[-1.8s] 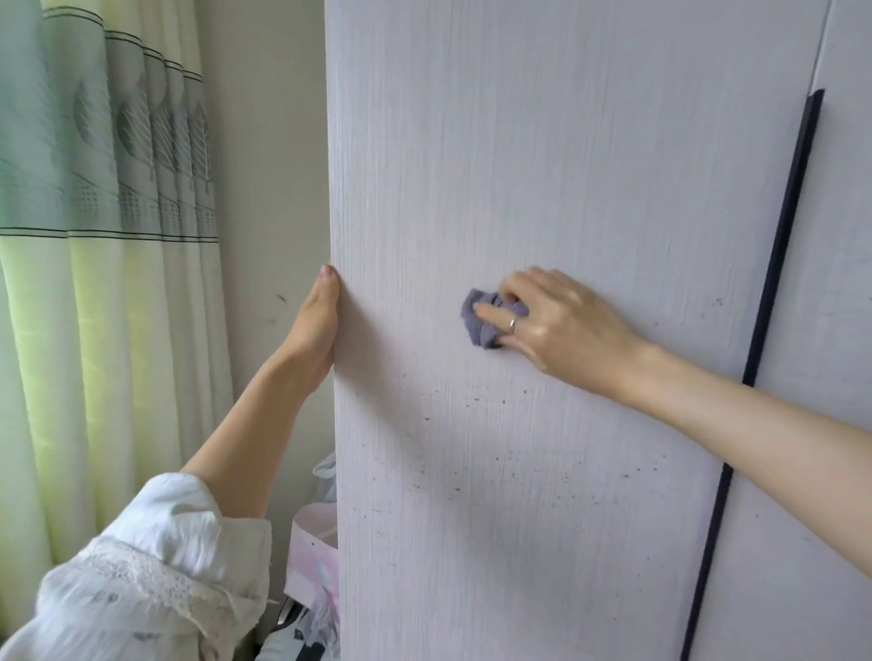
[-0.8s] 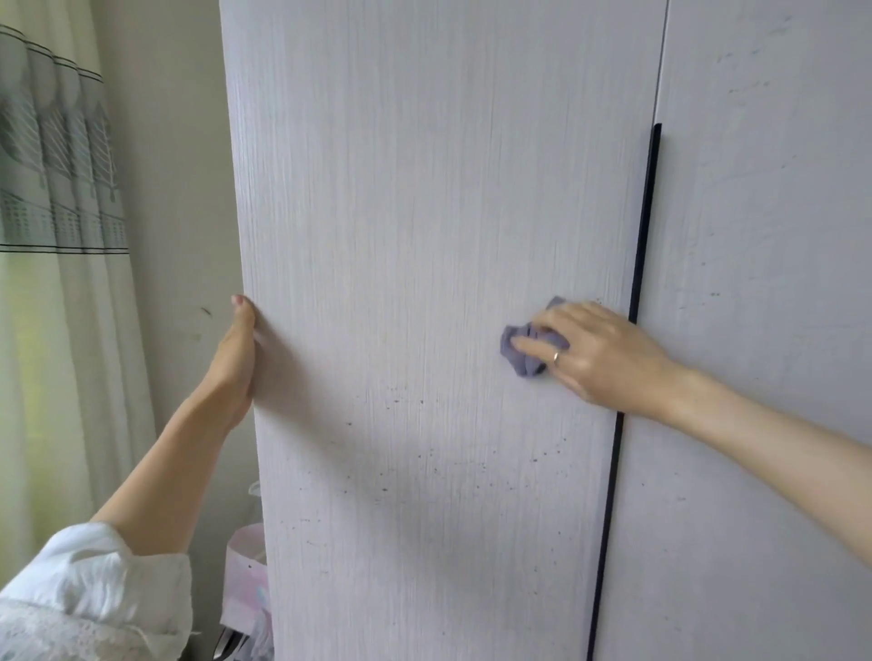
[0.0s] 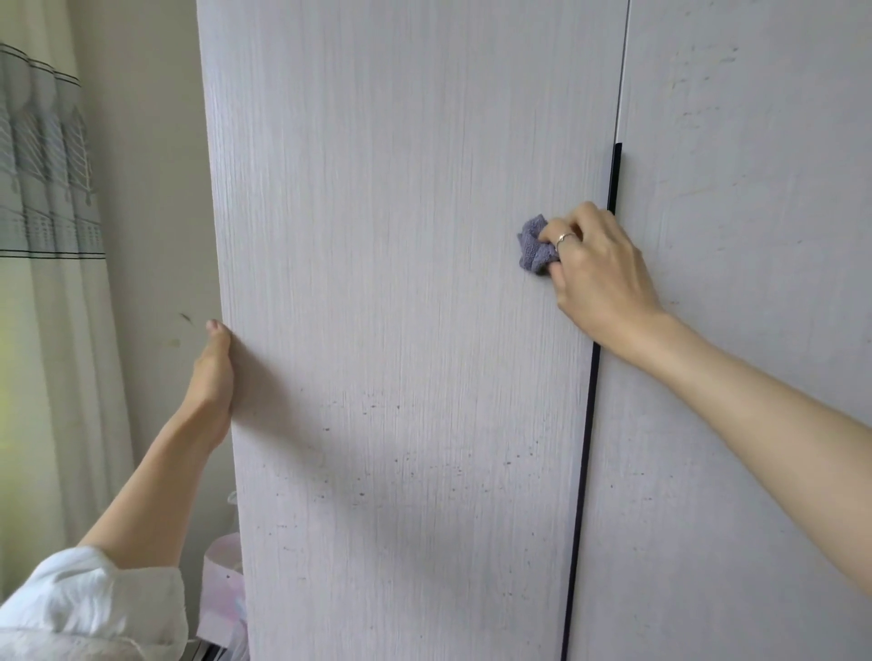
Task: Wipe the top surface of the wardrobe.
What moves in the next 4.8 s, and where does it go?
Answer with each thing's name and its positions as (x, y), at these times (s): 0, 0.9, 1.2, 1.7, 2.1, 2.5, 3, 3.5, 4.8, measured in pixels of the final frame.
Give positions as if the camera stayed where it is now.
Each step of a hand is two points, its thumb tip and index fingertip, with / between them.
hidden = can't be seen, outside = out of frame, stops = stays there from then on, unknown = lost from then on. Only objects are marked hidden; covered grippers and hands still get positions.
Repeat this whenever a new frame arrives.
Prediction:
purple-gray cleaning cloth: (541, 245) (536, 363) (502, 464) (462, 470) (414, 507) (382, 429) (344, 419) (288, 427) (258, 511)
left hand: (213, 319)/(238, 331) (219, 373)/(250, 376) (225, 405)/(249, 407) (219, 406)/(246, 410) (220, 408)/(241, 411) (220, 411)/(241, 412) (222, 412)/(248, 411) (227, 402)/(263, 413) (229, 463)/(273, 463)
right hand: (574, 265)/(557, 240) (542, 375)/(534, 346) (513, 463)/(491, 452) (462, 470)/(446, 449) (423, 505)/(398, 486) (383, 436)/(381, 412) (343, 433)/(341, 398) (299, 426)/(288, 413) (274, 496)/(258, 488)

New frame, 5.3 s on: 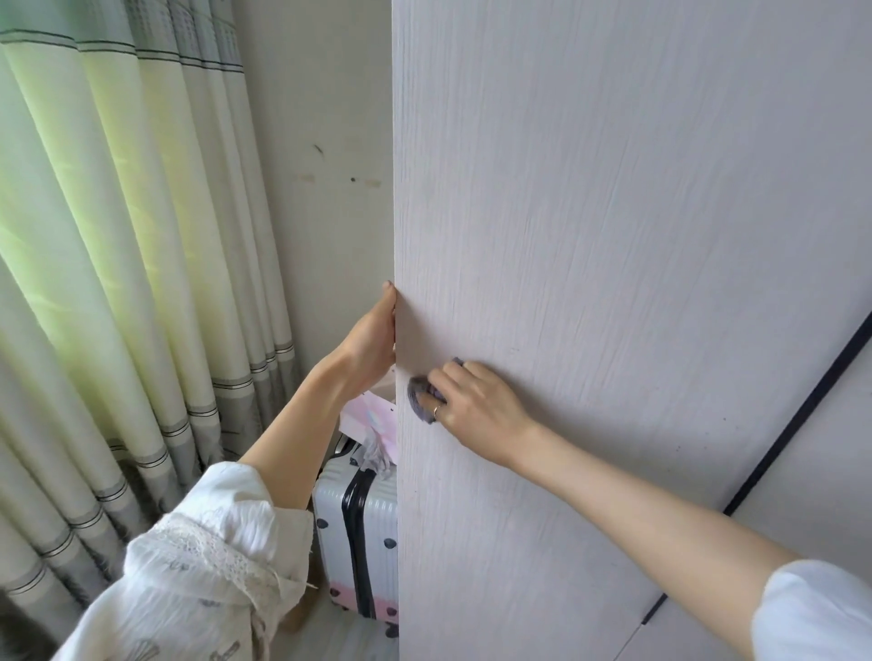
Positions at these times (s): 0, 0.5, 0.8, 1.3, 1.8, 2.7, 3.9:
purple-gray cleaning cloth: (428, 397) (470, 378) (504, 367) (556, 374) (636, 370) (734, 364) (717, 403)
left hand: (397, 283)/(418, 301) (389, 286)/(417, 297) (387, 290)/(413, 297) (386, 292)/(403, 298) (383, 296)/(391, 302) (385, 304)/(386, 300) (384, 322)/(388, 320)
right hand: (446, 379)/(438, 389) (494, 370)/(477, 365) (518, 370)/(503, 355) (568, 383)/(555, 363) (639, 383)/(630, 353) (743, 375)/(749, 355) (723, 415)/(723, 391)

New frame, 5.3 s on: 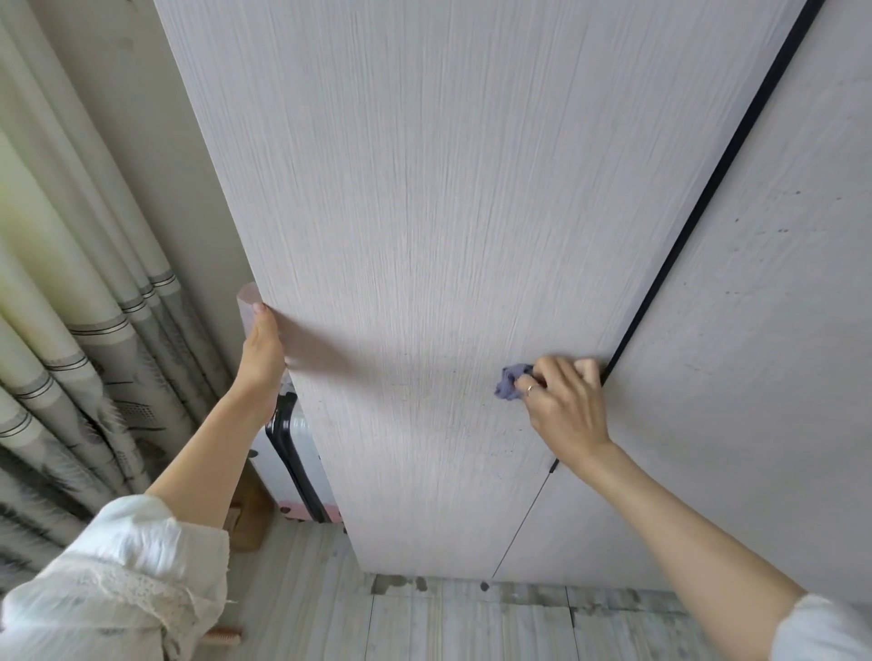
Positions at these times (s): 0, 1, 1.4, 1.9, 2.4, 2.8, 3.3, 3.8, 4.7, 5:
purple-gray cleaning cloth: (518, 382) (451, 361) (427, 307) (386, 302) (347, 320) (314, 349) (280, 332) (296, 374) (459, 361) (513, 329)
left hand: (258, 305)/(263, 315) (261, 307)/(276, 311) (264, 305)/(275, 318) (265, 317)/(292, 307) (277, 344)/(283, 308) (283, 337)/(312, 307) (268, 339)/(319, 326) (282, 356)/(327, 342) (287, 359)/(320, 335) (285, 359)/(317, 335)
right hand: (544, 380)/(535, 384) (466, 364)/(442, 347) (446, 318)/(415, 290) (400, 312)/(384, 291) (351, 332)/(347, 310) (323, 359)/(309, 335) (284, 345)/(275, 313) (300, 386)/(291, 359) (465, 364)/(454, 344) (533, 347)/(512, 317)

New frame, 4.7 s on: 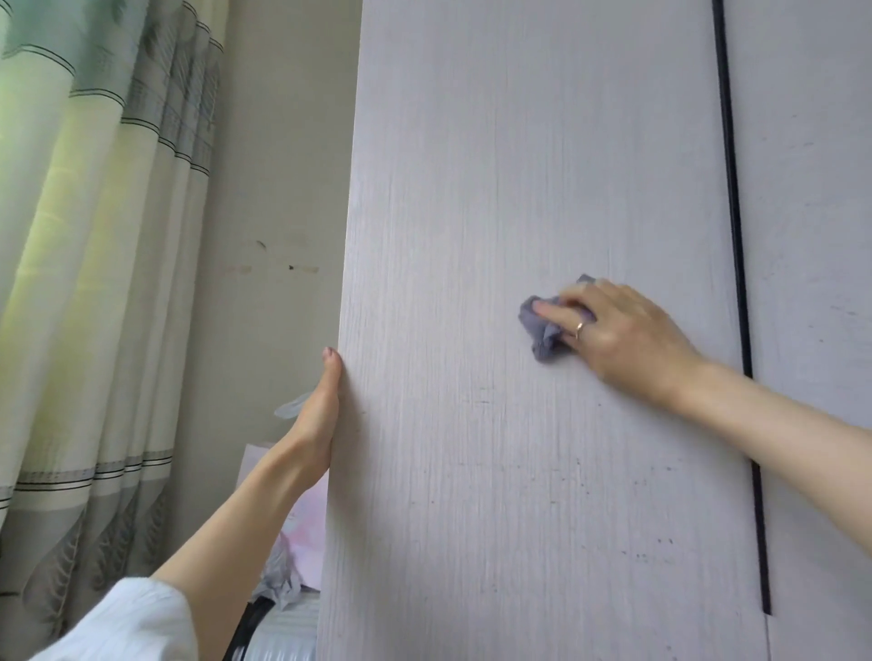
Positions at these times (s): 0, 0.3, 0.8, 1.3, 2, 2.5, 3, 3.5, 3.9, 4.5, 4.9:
purple-gray cleaning cloth: (553, 324) (608, 270) (677, 252) (686, 479) (636, 385) (562, 385) (523, 331) (450, 363) (392, 369) (342, 486) (365, 609)
left hand: (336, 348)/(371, 362) (333, 350)/(366, 365) (328, 352)/(352, 374) (329, 396)/(354, 415) (322, 401)/(337, 417) (327, 403)/(340, 412) (325, 409)/(347, 412) (323, 405)/(351, 409) (331, 408)/(372, 406) (337, 427)/(379, 441) (326, 497)/(359, 486)
right hand: (564, 320)/(544, 297) (638, 291)/(604, 252) (719, 284)/(689, 240) (716, 491)/(686, 461) (646, 397)/(632, 359) (572, 398)/(561, 361) (527, 342)/(530, 307) (458, 377)/(452, 344) (400, 381)/(391, 354) (355, 491)/(340, 459) (387, 601)/(358, 591)

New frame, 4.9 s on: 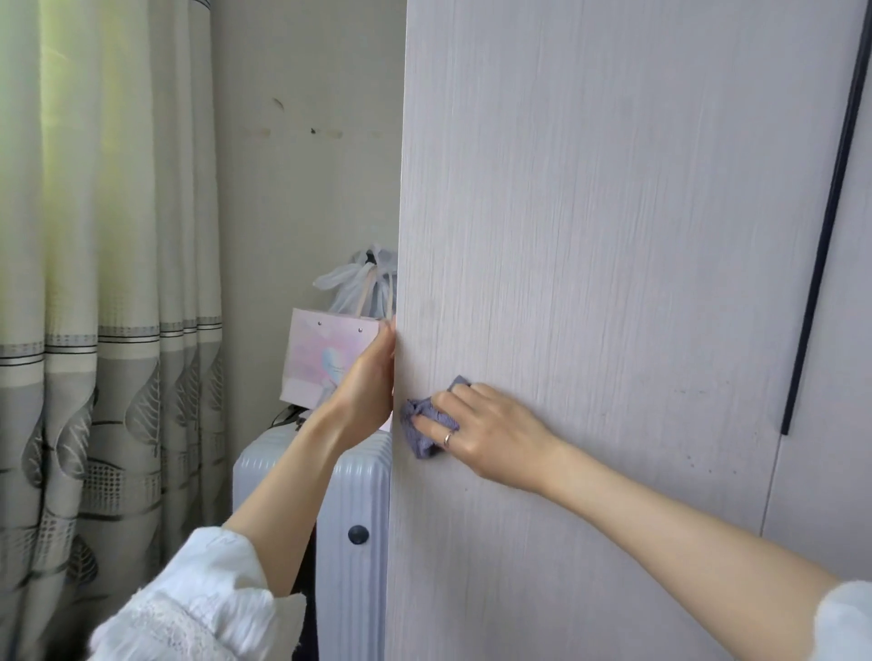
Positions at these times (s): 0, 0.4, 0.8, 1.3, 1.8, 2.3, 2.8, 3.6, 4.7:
purple-gray cleaning cloth: (432, 423) (418, 432) (481, 335) (543, 328) (615, 312) (675, 330) (697, 379) (715, 423) (676, 592)
left hand: (390, 337)/(416, 332) (395, 350)/(436, 369) (392, 361)/(410, 358) (392, 356)/(391, 369) (377, 363)/(385, 367) (376, 367)/(377, 379) (372, 365)/(371, 377) (374, 364)/(368, 378) (377, 434)/(385, 430)
right hand: (451, 416)/(424, 410) (431, 428)/(409, 419) (493, 343)/(477, 322) (551, 337)/(539, 309) (623, 324)/(616, 289) (687, 341)/(684, 322) (711, 383)/(701, 366) (736, 442)/(731, 411) (688, 608)/(682, 583)

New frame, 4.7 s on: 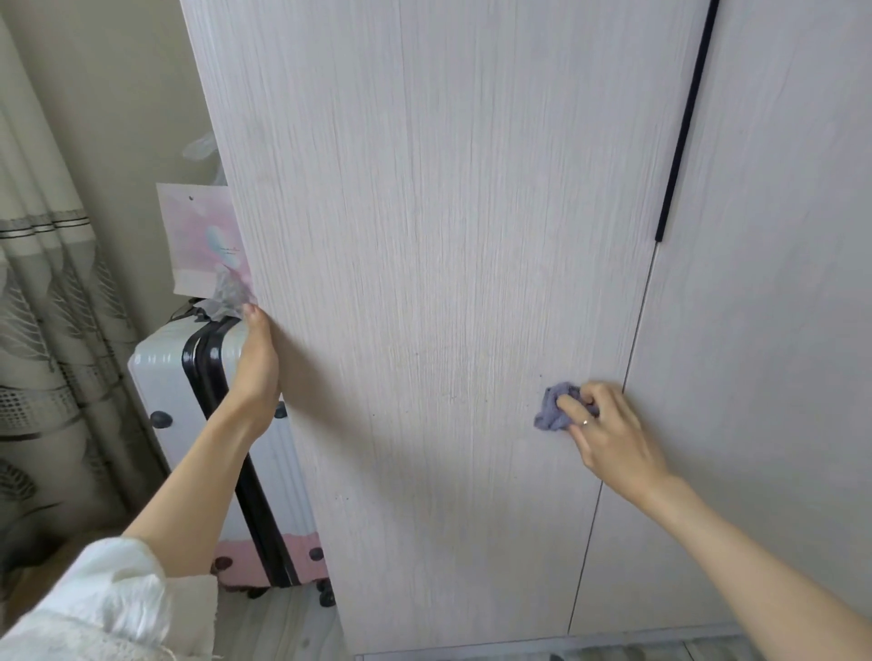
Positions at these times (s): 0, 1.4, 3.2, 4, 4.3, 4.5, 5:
purple-gray cleaning cloth: (563, 406) (432, 409) (289, 291) (324, 478) (337, 502) (347, 458) (400, 488)
left hand: (250, 302)/(271, 301) (251, 311)/(264, 304) (279, 333)/(321, 332) (309, 418)/(336, 419) (304, 439)/(325, 424) (306, 442)/(336, 430) (297, 448)/(323, 434)
right hand: (574, 417)/(566, 397) (436, 407)/(417, 386) (312, 295)/(286, 264) (339, 466)/(316, 459) (345, 490)/(331, 484) (362, 447)/(340, 436) (418, 473)/(396, 470)

